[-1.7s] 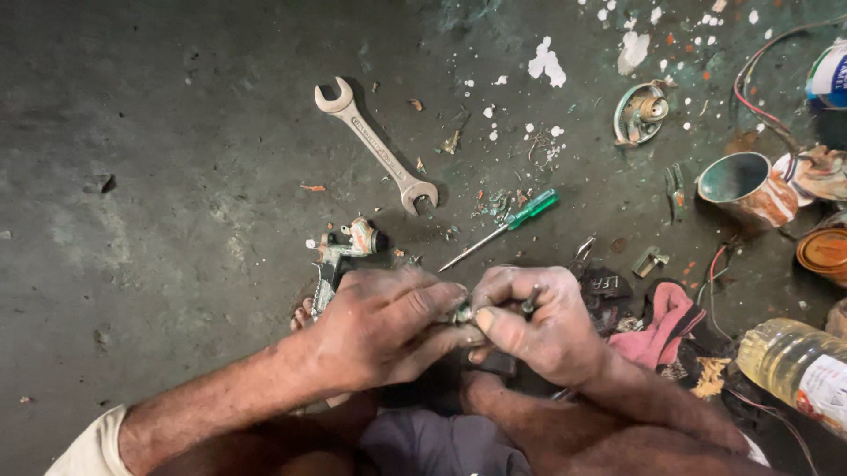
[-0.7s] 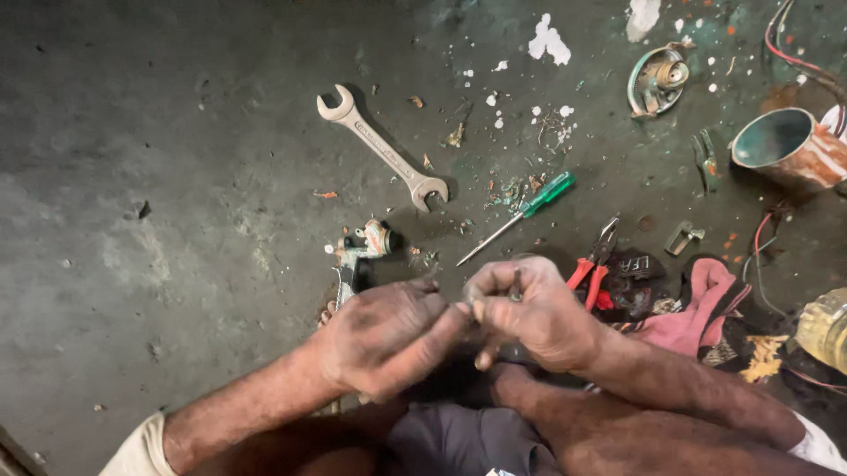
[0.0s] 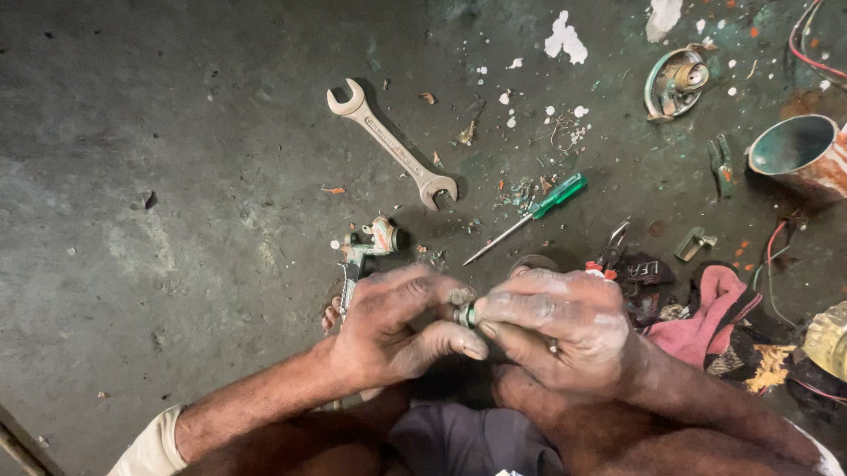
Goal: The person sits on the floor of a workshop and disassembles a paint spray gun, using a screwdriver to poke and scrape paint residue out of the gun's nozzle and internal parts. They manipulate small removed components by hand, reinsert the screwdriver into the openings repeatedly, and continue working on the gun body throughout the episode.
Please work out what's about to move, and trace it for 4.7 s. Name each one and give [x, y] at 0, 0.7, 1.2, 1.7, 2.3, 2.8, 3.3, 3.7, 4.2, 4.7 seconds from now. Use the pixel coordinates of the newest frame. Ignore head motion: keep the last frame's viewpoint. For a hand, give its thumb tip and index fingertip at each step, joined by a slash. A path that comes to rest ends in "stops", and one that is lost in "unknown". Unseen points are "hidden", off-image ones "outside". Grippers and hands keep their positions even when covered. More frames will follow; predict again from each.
small metal spray gun nozzle: [466, 315] [462, 305] [462, 306] [465, 321] [456, 304] [462, 327] [447, 301] [454, 289] [455, 298] [455, 281]
thin metal needle rod: [552, 345] [528, 336] [533, 351] [527, 356] [519, 363] [537, 303] [562, 277] [528, 315] [528, 308] [568, 270]
left hand: [476, 349]/[466, 294] [456, 318]/[463, 297] [452, 315]/[467, 295] [449, 329]/[469, 305] [460, 329]/[454, 291] [456, 344]/[460, 305] [423, 313]/[449, 278] [444, 310]/[451, 275] [448, 317]/[457, 285] [458, 299]/[456, 227]
right hand: [490, 323]/[485, 304] [481, 309]/[481, 301] [483, 322]/[483, 300] [489, 320]/[487, 313] [497, 336]/[483, 299] [503, 305]/[503, 308] [535, 281]/[521, 282] [474, 308]/[475, 282] [480, 306]/[479, 296] [552, 273]/[574, 241]

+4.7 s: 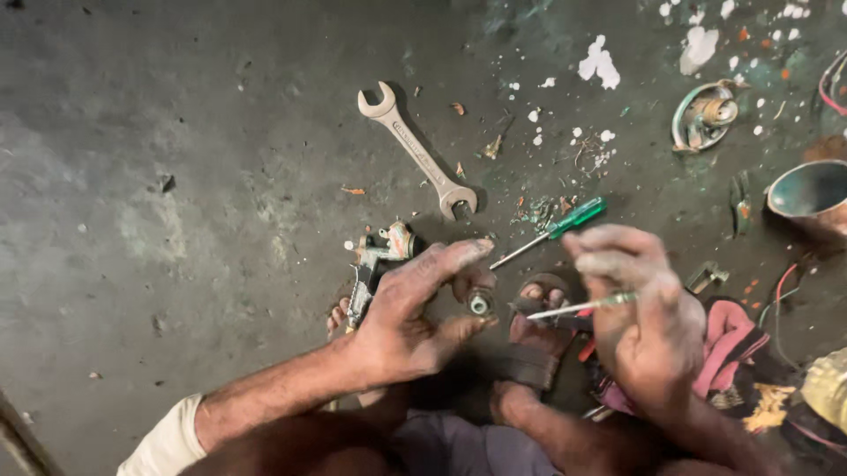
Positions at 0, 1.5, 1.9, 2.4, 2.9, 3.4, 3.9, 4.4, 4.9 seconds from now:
small metal spray gun nozzle: [479, 303] [484, 315] [480, 303] [487, 304] [478, 306] [480, 306] [447, 313] [472, 317] [475, 327]
thin metal needle rod: [598, 304] hidden [541, 333] [530, 296] [522, 339] [505, 328] [492, 319] [505, 328] hidden
left hand: [479, 320]/[486, 249] [477, 325]/[492, 298] [475, 318]/[484, 287] [477, 324]/[492, 301] [473, 319]/[484, 281] [472, 319]/[479, 291] [444, 312]/[455, 305] [484, 345]/[486, 313] [480, 354]/[473, 326]
right hand: [580, 305]/[607, 276] [500, 325]/[504, 296] [479, 391]/[537, 343] [514, 301]/[515, 290] [470, 381]/[509, 341] [512, 313]/[507, 300] [521, 356]/[500, 316] [512, 331]/[510, 315] [510, 332]/[504, 312]

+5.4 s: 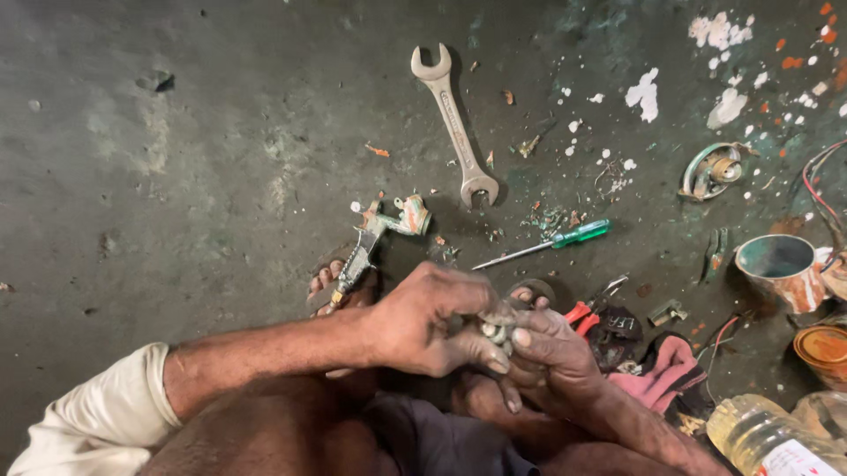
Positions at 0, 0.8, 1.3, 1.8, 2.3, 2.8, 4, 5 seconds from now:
small metal spray gun nozzle: [496, 332] [521, 344] [519, 322] [522, 325] [517, 327] [499, 321] [494, 302] [497, 314]
thin metal needle rod: hidden hidden hidden hidden hidden [539, 347] [545, 330] [536, 299]
left hand: [496, 357]/[503, 323] [506, 365]/[509, 327] [480, 338]/[501, 324] [496, 335]/[500, 317] [494, 350]/[491, 294] [497, 351]/[510, 300] [494, 329]/[501, 281] [489, 330]/[508, 291]
right hand: [503, 335]/[495, 319] [540, 341]/[550, 341] [537, 330]/[553, 330] [537, 334]/[557, 336] [524, 326]/[541, 332] [537, 351]/[550, 339] [551, 335]/[559, 319] [511, 327]/[528, 308]

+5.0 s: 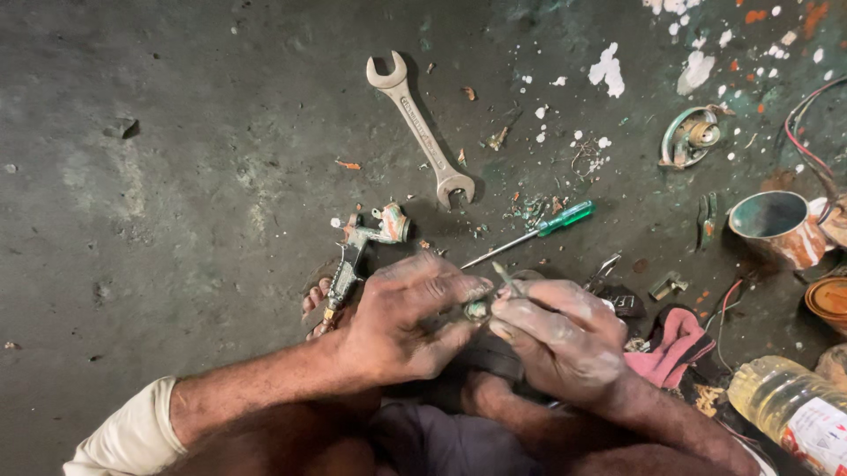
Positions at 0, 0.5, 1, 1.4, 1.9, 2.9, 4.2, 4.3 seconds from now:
small metal spray gun nozzle: [476, 309] [480, 316] [473, 313] [471, 309] [467, 299] [462, 295] [439, 234] [442, 236]
thin metal needle rod: [513, 290] [508, 274] [508, 287] [496, 278] [526, 285] [575, 309] [499, 256] [501, 262]
left hand: [472, 326]/[483, 286] [472, 329]/[486, 295] [471, 327]/[480, 289] [463, 323]/[476, 289] [467, 321]/[472, 279] [454, 314]/[471, 278] [436, 249]/[444, 212] [437, 248]/[450, 213]
right hand: [493, 320]/[504, 300] [503, 307]/[504, 298] [496, 320]/[499, 304] [491, 309]/[495, 301] [526, 302]/[531, 276] [562, 322]/[566, 296] [488, 257]/[477, 239] [491, 261]/[481, 244]

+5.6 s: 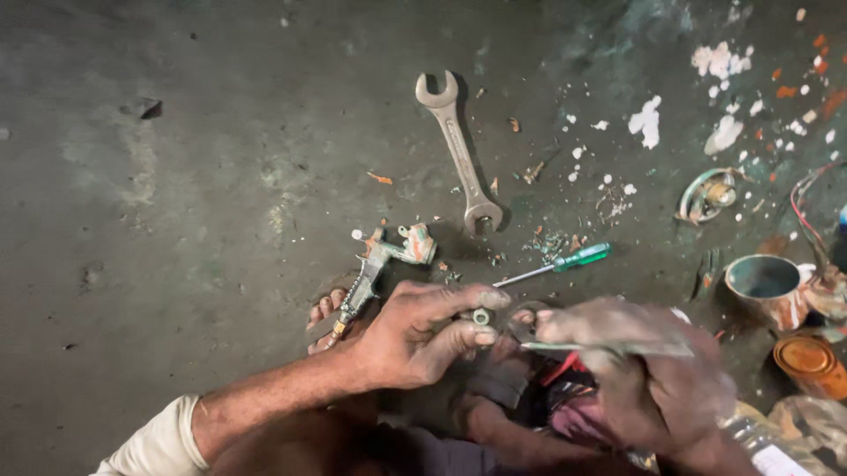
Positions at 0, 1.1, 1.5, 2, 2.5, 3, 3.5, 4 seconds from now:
small metal spray gun nozzle: [482, 317] [486, 336] [494, 344] [492, 344] [476, 328] [489, 332] [474, 325] [484, 317]
thin metal needle rod: [606, 348] [548, 316] [604, 385] [602, 373] [599, 360] [525, 410] [589, 343] [545, 361]
left hand: [483, 333]/[500, 301] [475, 350]/[496, 315] [499, 356]/[518, 328] [488, 358]/[510, 320] [474, 341]/[483, 301] [488, 348]/[502, 317] [484, 337]/[477, 301] [484, 338]/[482, 299]
right hand: [571, 340]/[567, 328] [551, 314]/[539, 311] [587, 385]/[597, 364] [473, 429]/[500, 387] [522, 387]/[558, 345] [480, 424]/[516, 380] [592, 341]/[585, 329] [519, 362]/[530, 332]

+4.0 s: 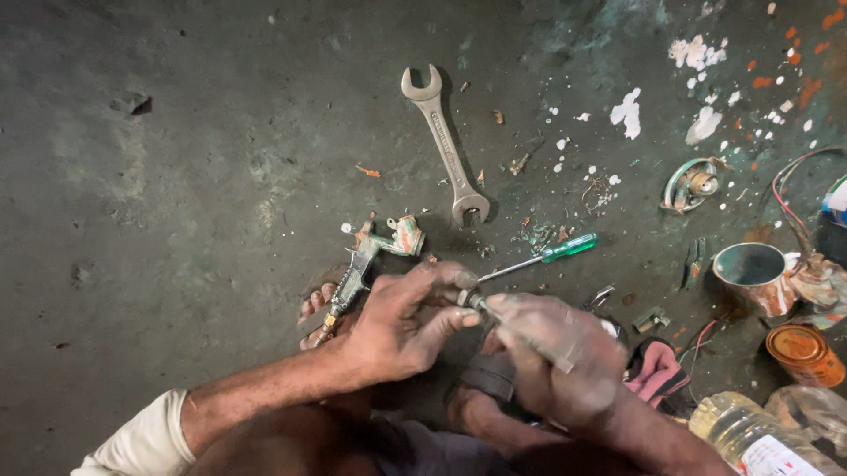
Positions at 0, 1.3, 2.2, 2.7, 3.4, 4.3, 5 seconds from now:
small metal spray gun nozzle: [468, 299] [463, 324] [473, 331] [481, 332] [483, 336] [511, 337] [490, 338]
thin metal needle rod: [527, 337] [528, 342] [598, 345] [558, 346] [572, 321] [613, 374] [600, 365]
left hand: [469, 319]/[466, 281] [452, 340]/[463, 306] [459, 349]/[469, 308] [469, 350]/[480, 317] [470, 353]/[478, 316] [507, 355]/[522, 316] [484, 353]/[499, 324]
right hand: [502, 339]/[512, 309] [511, 344]/[517, 326] [590, 353]/[583, 333] [554, 344]/[543, 337] [586, 321]/[567, 305] [604, 377]/[602, 359] [585, 362]/[566, 354]

